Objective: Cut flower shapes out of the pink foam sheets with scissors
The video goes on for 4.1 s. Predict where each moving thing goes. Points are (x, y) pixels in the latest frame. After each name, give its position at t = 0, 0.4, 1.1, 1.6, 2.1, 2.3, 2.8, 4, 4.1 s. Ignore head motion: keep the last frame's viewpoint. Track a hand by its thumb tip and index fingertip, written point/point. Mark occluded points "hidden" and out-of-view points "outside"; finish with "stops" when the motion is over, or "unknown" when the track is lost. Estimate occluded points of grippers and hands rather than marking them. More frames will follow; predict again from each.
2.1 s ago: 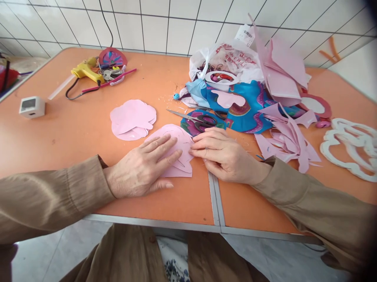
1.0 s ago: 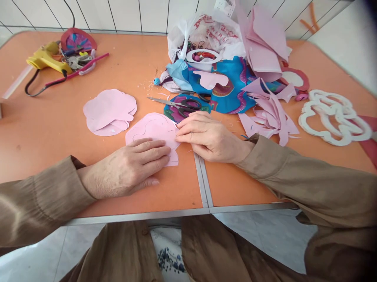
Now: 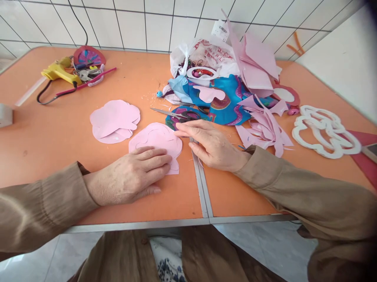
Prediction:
pink foam sheet with flower outline: (157, 146) (157, 146) (157, 146) (157, 146) (157, 146) (157, 146) (157, 146) (157, 155) (156, 156)
left hand: (163, 189)/(170, 172) (163, 189)/(169, 174) (163, 190)/(169, 174) (163, 188)/(168, 174) (163, 188)/(169, 173) (163, 187)/(169, 172) (163, 187)/(169, 173) (155, 152)/(163, 125) (156, 135)/(154, 115)
right hand: (192, 140)/(171, 126) (192, 132)/(177, 122) (168, 121)/(161, 121) (168, 132)/(176, 132) (168, 133)/(178, 133) (170, 133)/(179, 134) (169, 132)/(178, 134) (166, 136)/(179, 137) (166, 137)/(179, 139)

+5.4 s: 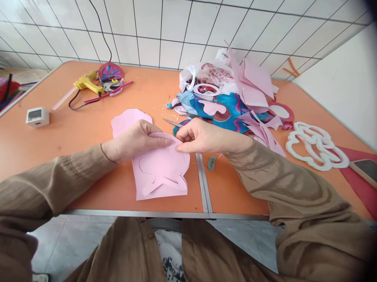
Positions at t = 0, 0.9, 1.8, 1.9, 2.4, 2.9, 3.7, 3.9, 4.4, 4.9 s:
pink foam sheet with flower outline: (161, 165) (159, 166) (157, 166) (157, 166) (158, 164) (160, 156) (160, 156) (161, 157) (160, 157) (159, 166)
left hand: (174, 143)/(168, 151) (172, 149)/(165, 152) (171, 151)/(167, 153) (171, 152)/(162, 155) (170, 147)/(160, 151) (169, 137)/(163, 142) unknown
right hand: (176, 149)/(192, 150) (169, 141)/(185, 150) (176, 151)/(185, 156) (177, 150)/(183, 154) (177, 148)/(183, 153) (174, 148)/(180, 151) (170, 140)/(183, 147) (172, 141)/(182, 147) (171, 132)/(177, 141) (173, 138)/(177, 144)

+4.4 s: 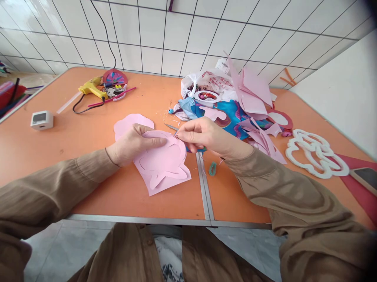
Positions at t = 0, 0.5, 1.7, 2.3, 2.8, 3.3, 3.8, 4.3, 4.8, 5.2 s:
pink foam sheet with flower outline: (162, 161) (161, 170) hidden (186, 135) (182, 130) (181, 130) (181, 134) (182, 139) (182, 142) (181, 144)
left hand: (171, 141)/(165, 146) (173, 153)/(168, 156) unknown
right hand: (173, 138)/(179, 146) (175, 143)/(179, 149) (202, 116)/(191, 114) (196, 114)/(198, 122) (204, 99)/(199, 112) (198, 112)/(201, 120) (190, 115)/(191, 117) (191, 118)/(196, 124) stops

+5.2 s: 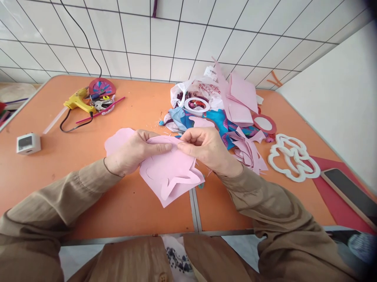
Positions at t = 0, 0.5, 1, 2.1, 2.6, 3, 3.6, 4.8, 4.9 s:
pink foam sheet with flower outline: (170, 169) (169, 169) (165, 160) (158, 163) (157, 162) (157, 164) (154, 161) (153, 164) (154, 165)
black-handled scissors: hidden hidden hidden (200, 131) (188, 128) (175, 141) (192, 135) (187, 136) (187, 137)
left hand: (175, 146)/(170, 152) (174, 147)/(168, 154) (168, 138)/(161, 146) (168, 143)/(165, 147) (167, 144)/(157, 150) (167, 148)/(152, 153) (163, 143)/(147, 151) (165, 143)/(138, 147) (165, 143)/(139, 148)
right hand: (177, 146)/(183, 149) (176, 146)/(183, 151) (190, 135)/(193, 139) (206, 146)/(200, 137) (191, 137)/(186, 118) (185, 158)/(175, 146) (212, 161)/(186, 144) (195, 162)/(181, 149) (194, 162)/(181, 149)

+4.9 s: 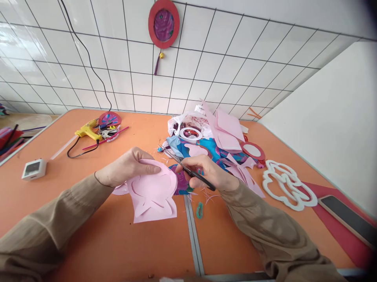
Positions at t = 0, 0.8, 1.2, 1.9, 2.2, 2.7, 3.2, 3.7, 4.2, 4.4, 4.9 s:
black-handled scissors: (182, 164) (185, 168) (180, 172) stops
left hand: (163, 170)/(140, 173) (160, 171)/(153, 175) (160, 169)/(152, 174) (161, 169)/(162, 170) (161, 171)/(165, 169) (161, 171)/(165, 170) (161, 171)/(165, 170) (162, 171)/(163, 169) (161, 172)/(163, 168) (161, 170)/(163, 168) (161, 168)/(160, 171)
right hand: (188, 188)/(178, 175) (197, 194)/(180, 177) (186, 200)/(179, 183) unknown

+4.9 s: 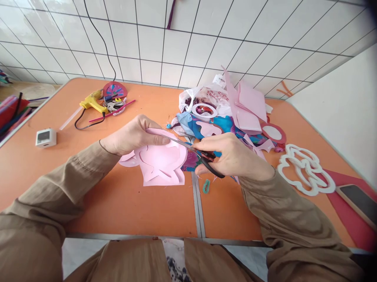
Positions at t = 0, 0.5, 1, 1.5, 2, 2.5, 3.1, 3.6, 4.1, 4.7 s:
right hand: (189, 171)/(211, 162) (189, 173)/(208, 162) (192, 173)/(208, 161) (194, 169)/(188, 160) (197, 169)/(191, 161) (202, 176)/(198, 163) (202, 177)/(205, 165) (204, 179)/(199, 166) unknown

